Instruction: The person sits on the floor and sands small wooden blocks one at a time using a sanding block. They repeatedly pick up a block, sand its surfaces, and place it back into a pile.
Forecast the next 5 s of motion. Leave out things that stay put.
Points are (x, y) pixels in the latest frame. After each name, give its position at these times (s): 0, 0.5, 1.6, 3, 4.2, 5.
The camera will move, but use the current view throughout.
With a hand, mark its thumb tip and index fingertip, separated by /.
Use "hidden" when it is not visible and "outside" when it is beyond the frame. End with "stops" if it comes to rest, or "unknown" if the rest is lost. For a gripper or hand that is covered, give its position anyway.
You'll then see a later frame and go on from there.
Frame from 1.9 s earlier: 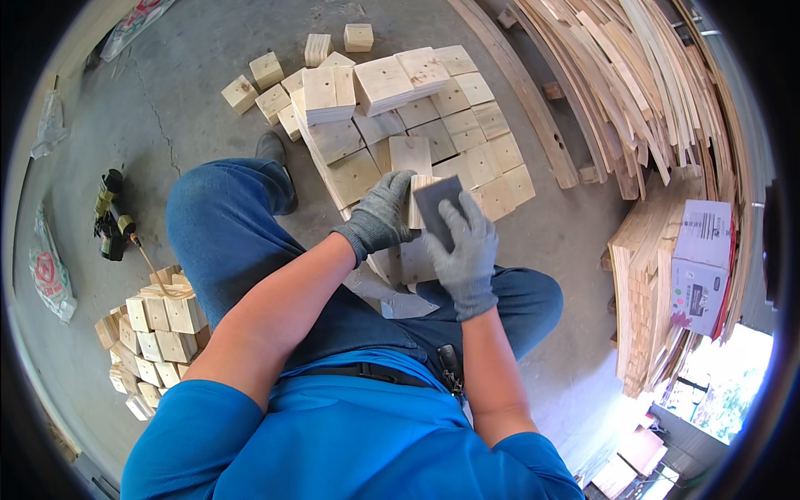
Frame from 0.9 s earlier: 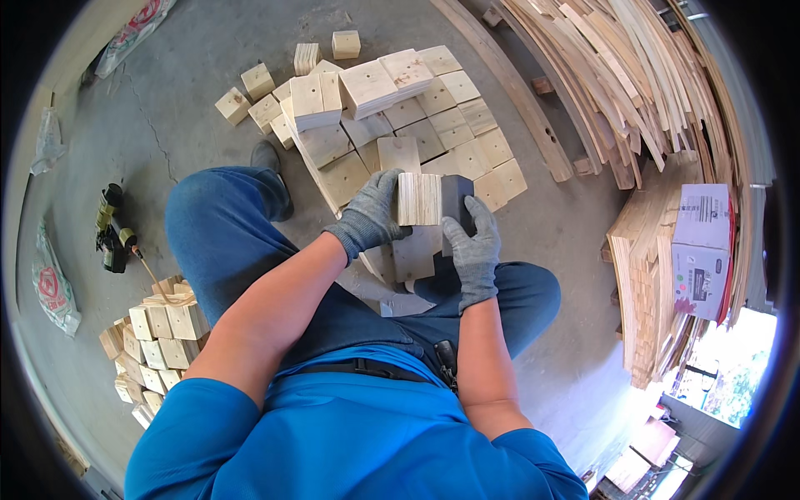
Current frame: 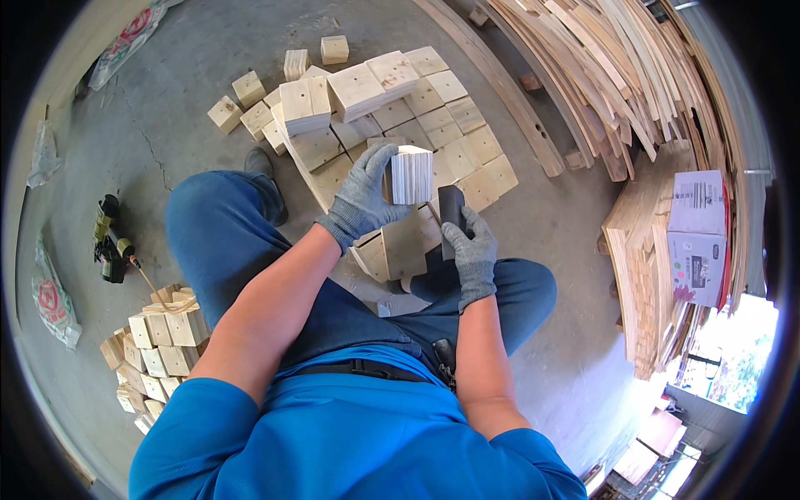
layered plywood cube: (410, 176) (404, 181) (405, 199) stops
dark gray sanding block: (452, 220) (446, 217) (446, 216) (412, 201) (409, 220) (416, 211)
left hand: (404, 209)/(395, 148) (398, 211)/(394, 166) (397, 232)/(385, 165) (400, 231)/(391, 174) stops
right hand: (445, 227)/(464, 209) (440, 225)/(457, 208) (439, 223)/(458, 205) (399, 229)/(414, 193) (401, 249)/(412, 212) (404, 240)/(418, 203)

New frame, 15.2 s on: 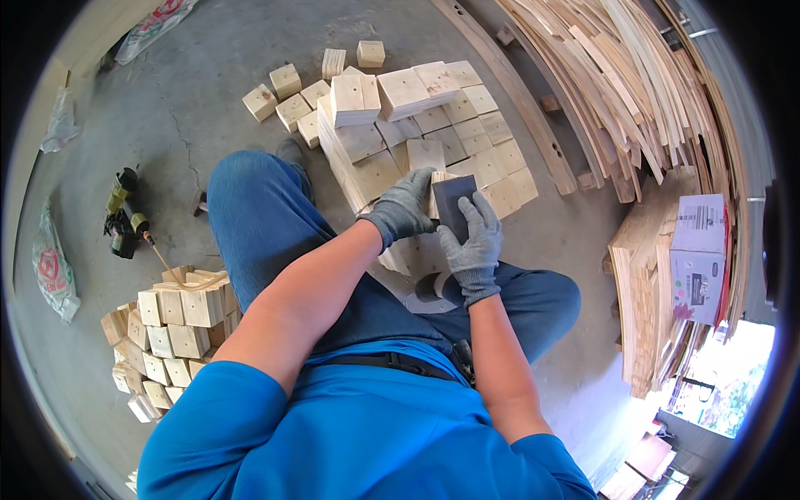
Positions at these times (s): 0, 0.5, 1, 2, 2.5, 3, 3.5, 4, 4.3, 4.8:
layered plywood cube: (446, 194) (435, 196) (436, 195) (432, 195) (436, 192) (439, 176) (438, 195) (434, 197) (433, 198) (440, 199)
dark gray sanding block: (458, 210) (450, 207) (444, 222) (540, 206) (530, 207) (521, 205) (514, 208) (506, 214) (478, 212) (461, 175)
left hand: (437, 224)/(432, 170) (430, 226)/(424, 171) (434, 223)/(425, 174) (425, 226)/(412, 162) (424, 223)/(430, 160) (424, 205)/(441, 152) (417, 242)/(443, 204) (419, 236)/(413, 166) (428, 233)/(417, 166) (434, 229)/(429, 174)
right hand: (443, 232)/(462, 201) (436, 233)/(455, 201) (434, 251)/(449, 219) (542, 203)/(547, 193) (532, 208)/(536, 198) (523, 209)/(530, 198) (515, 210)/(524, 199) (502, 218)/(517, 204) (463, 233)/(486, 206) (448, 193)/(460, 166)

